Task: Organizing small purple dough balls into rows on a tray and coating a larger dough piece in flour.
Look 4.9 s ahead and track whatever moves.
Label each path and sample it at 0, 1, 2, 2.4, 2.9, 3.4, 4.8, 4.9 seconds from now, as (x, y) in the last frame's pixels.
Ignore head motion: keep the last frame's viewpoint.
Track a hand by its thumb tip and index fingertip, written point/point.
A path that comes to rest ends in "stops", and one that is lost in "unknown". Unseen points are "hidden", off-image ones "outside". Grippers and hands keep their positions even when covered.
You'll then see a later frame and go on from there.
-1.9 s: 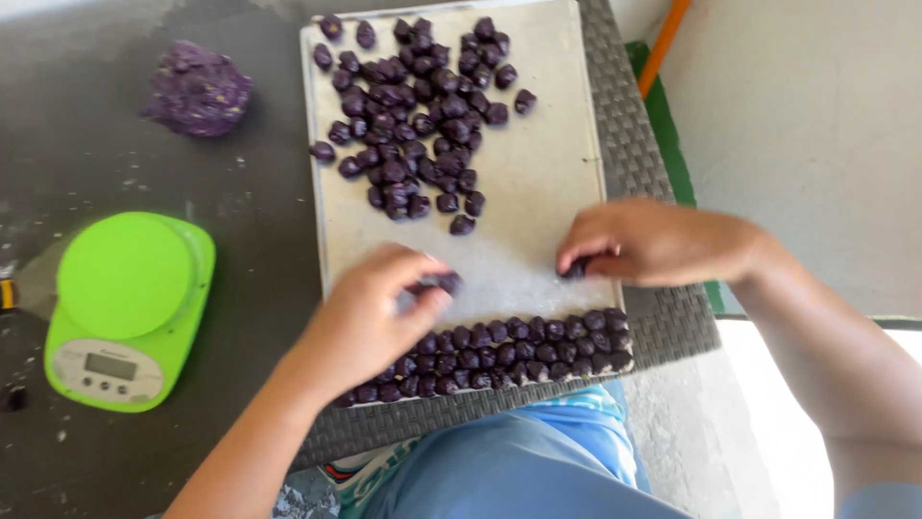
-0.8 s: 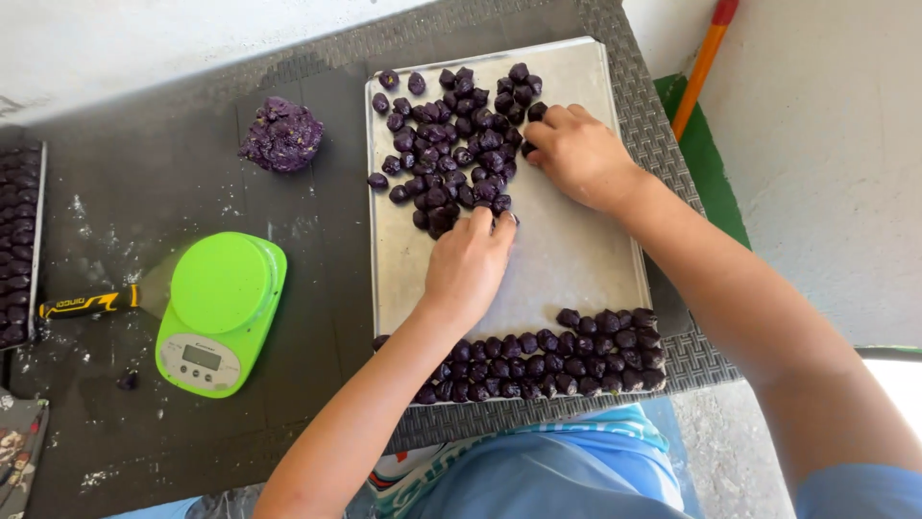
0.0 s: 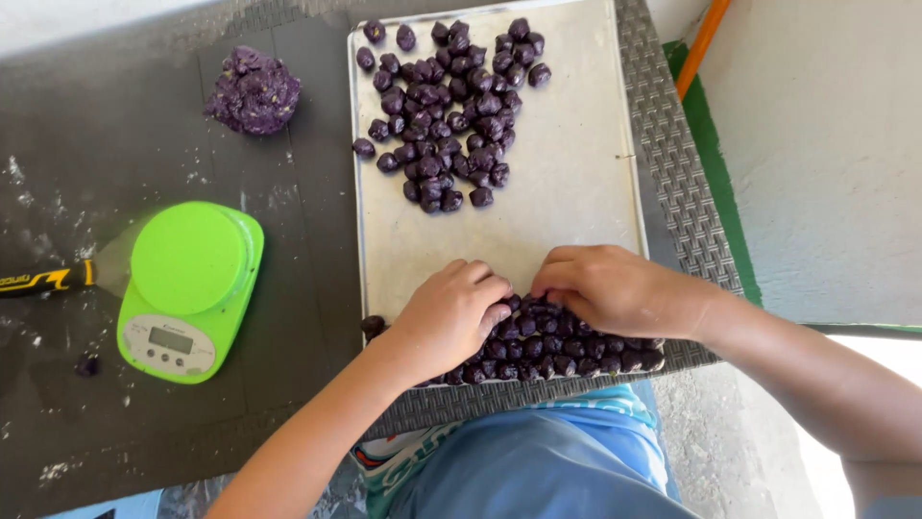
small purple dough ball: (363, 147) (363, 147) (363, 147) (363, 147) (363, 147) (363, 147) (484, 243) (485, 248)
handful of purple dough balls: hidden hidden (424, 199) (373, 291) (394, 318) (386, 315) hidden hidden
handful of purple dough balls: hidden hidden (478, 141) (540, 210) (536, 227) (576, 234) (628, 275) (628, 275)
left hand: (506, 312)/(508, 299) (436, 247)/(439, 235) (440, 214)/(412, 178) (373, 305)/(388, 286) (395, 314)/(406, 296) (371, 188)/(379, 163) (483, 255)/(476, 237) (483, 262)/(476, 244)
right hand: (547, 294)/(534, 295) (487, 230)/(483, 211) (490, 181)/(478, 153) (543, 221)/(524, 201) (550, 232)/(529, 219) (586, 244)/(561, 235) (520, 149)/(507, 114) (513, 149)/(510, 116)

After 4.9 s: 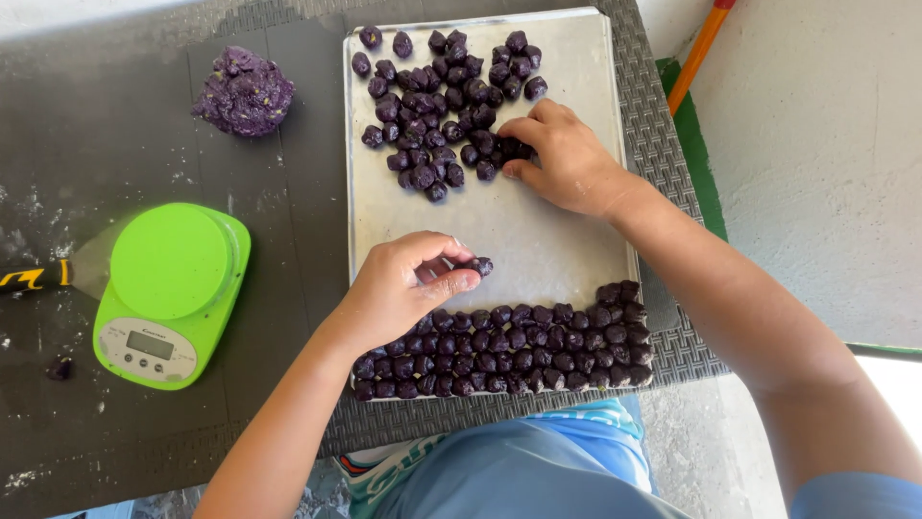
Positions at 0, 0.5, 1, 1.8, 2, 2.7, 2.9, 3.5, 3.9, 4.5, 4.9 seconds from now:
small purple dough ball: (480, 265) (538, 287) (556, 301) (556, 301) hidden hidden hidden hidden hidden hidden hidden
handful of purple dough balls: (514, 147) (588, 291) (587, 300) (587, 300) hidden hidden hidden hidden hidden hidden hidden
handful of purple dough balls: hidden hidden hidden (403, 234) (440, 269) (481, 301) (481, 301) hidden hidden hidden hidden
handful of purple dough balls: hidden hidden hidden (529, 175) (507, 262) (520, 299) (520, 299) hidden hidden hidden hidden
handful of purple dough balls: hidden hidden hidden hidden hidden (401, 174) (396, 180) (420, 314) (415, 305) hidden hidden
left hand: (478, 280)/(471, 260) (536, 296)/(534, 282) (488, 212)/(473, 182) (409, 248)/(399, 226) (455, 282)/(455, 264) (420, 190)/(401, 155) (405, 197)/(396, 171) (412, 317)/(422, 310) (429, 188)/(425, 162) (366, 305)/(357, 295) (362, 225)/(358, 212)
right hand: (509, 165)/(507, 132) (592, 304)/(578, 289) (525, 192)/(518, 146) (531, 189)/(530, 169) (504, 273)/(494, 259) (470, 192)/(467, 146) (483, 175)/(475, 151) (440, 318)/(440, 313) (460, 182)/(457, 153) (385, 313)/(390, 299) (431, 210)/(425, 170)

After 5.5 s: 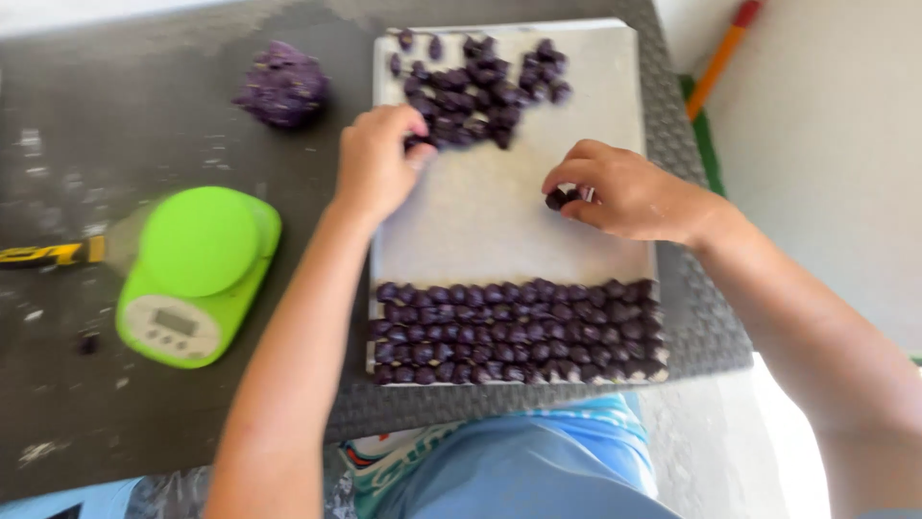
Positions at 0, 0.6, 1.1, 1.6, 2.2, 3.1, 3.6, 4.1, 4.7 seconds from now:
small purple dough ball: (559, 91) (559, 91) (558, 83) (582, 220) hidden hidden hidden hidden hidden
handful of purple dough balls: (418, 141) (408, 160) (415, 219) (528, 252) (557, 276) (553, 273) hidden hidden hidden
handful of purple dough balls: (563, 198) (633, 274) (633, 274) (633, 274) (633, 274) (633, 274) hidden hidden hidden
left hand: (428, 150)/(422, 132) (416, 172)/(408, 146) (430, 234)/(426, 206) (532, 265)/(531, 246) (559, 276)/(557, 278) (488, 112)/(491, 95) (488, 280)/(489, 271) (506, 120)/(519, 78) (507, 149)/(509, 134)
right hand: (567, 212)/(551, 191) (604, 223)/(587, 211) (578, 90)/(568, 74) (591, 229)/(578, 224) (585, 270)/(579, 270) (573, 87)/(558, 70) (515, 272)/(508, 270) (552, 101)/(506, 66) (572, 133)/(556, 70)

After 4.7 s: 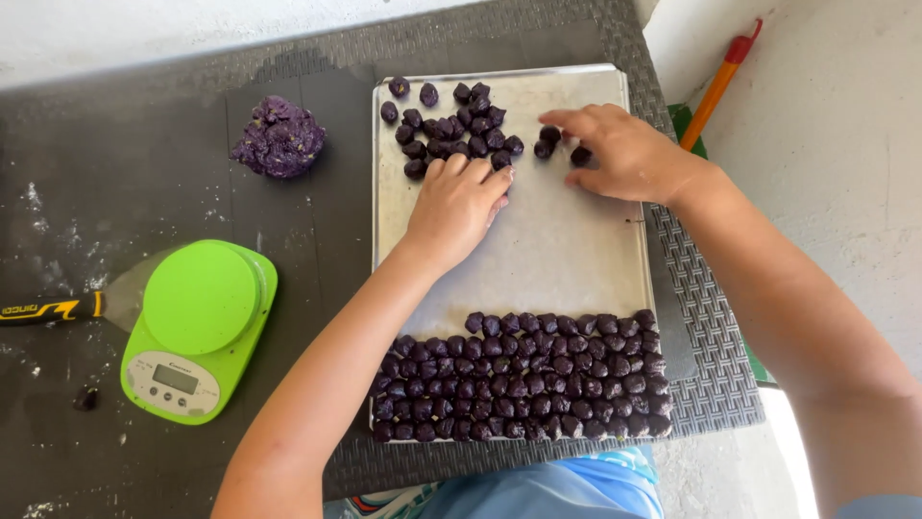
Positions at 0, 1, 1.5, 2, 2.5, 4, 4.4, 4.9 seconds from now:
handful of purple dough balls: hidden (491, 209) (383, 327) (401, 332) (401, 332) hidden hidden hidden
handful of purple dough balls: (565, 147) (538, 175) (424, 320) (438, 333) (438, 333) hidden hidden hidden
left hand: (503, 199)/(504, 184) (494, 222)/(494, 199) (397, 338)/(400, 322) (402, 292)/(411, 293) (393, 244)/(396, 238) (624, 307)/(626, 299) (535, 227)/(527, 192) (468, 174)/(464, 173)
right hand: (567, 183)/(550, 123) (551, 187)/(521, 167) (427, 334)/(423, 318) (464, 251)/(458, 240) (549, 180)/(543, 166) (650, 302)/(641, 292) (578, 182)/(560, 155) (510, 157)/(487, 141)

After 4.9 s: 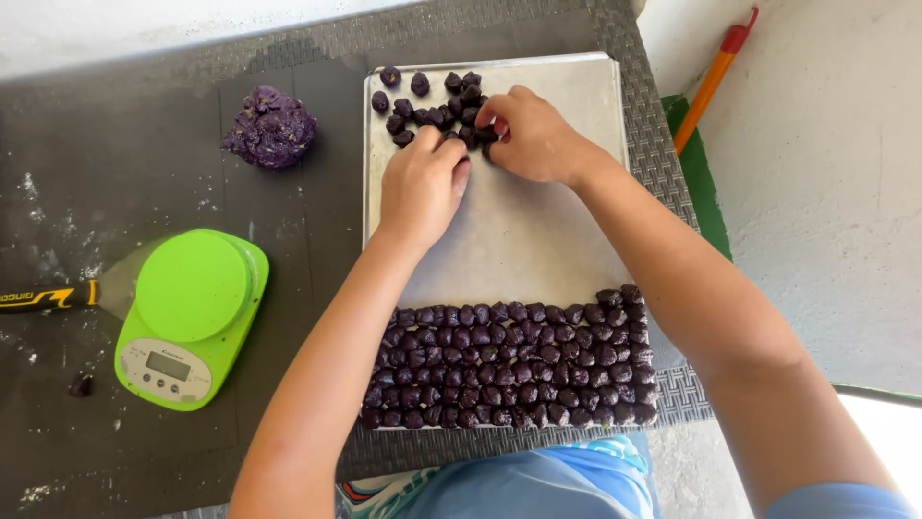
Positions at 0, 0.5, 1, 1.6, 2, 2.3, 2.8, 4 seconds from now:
handful of purple dough balls: hidden hidden hidden (425, 151) (394, 163) (395, 173) (457, 289) (458, 295)
handful of purple dough balls: hidden hidden hidden (494, 116) (504, 121) (473, 134) (497, 286) (494, 293)
left hand: (460, 162)/(455, 162) (524, 292)/(531, 280) (546, 291)/(561, 268) (426, 171)/(418, 145) (394, 178)/(403, 151) (408, 184)/(393, 151) (468, 293)/(471, 281) (381, 287)/(394, 271)
right hand: (503, 145)/(480, 129) (570, 279)/(545, 276) (573, 279)/(543, 252) (494, 130)/(499, 109) (498, 141)/(501, 111) (487, 146)/(462, 110) (484, 297)/(484, 288) (440, 256)/(405, 213)

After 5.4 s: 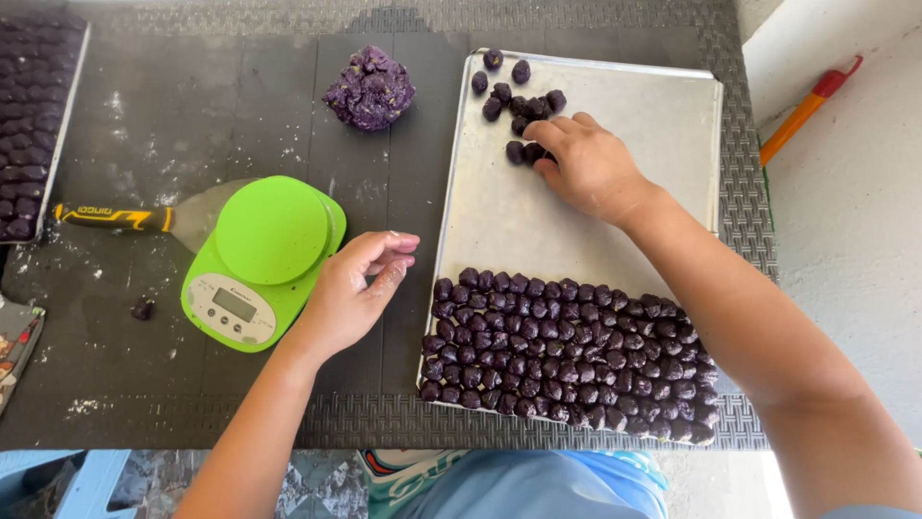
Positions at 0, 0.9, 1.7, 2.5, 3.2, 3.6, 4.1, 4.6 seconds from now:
left hand: (403, 264)/(411, 245) (423, 265)/(431, 258) (518, 101)/(506, 68) (664, 295)/(658, 288) (527, 127)/(526, 100) (570, 264)/(581, 245) (570, 270)/(594, 269) (512, 80)/(483, 36)
right hand: (544, 166)/(537, 143) (443, 274)/(440, 272) (554, 192)/(540, 178) (699, 301)/(694, 292) (541, 130)/(530, 89) (602, 245)/(594, 244) (621, 270)/(615, 264) (517, 95)/(533, 35)

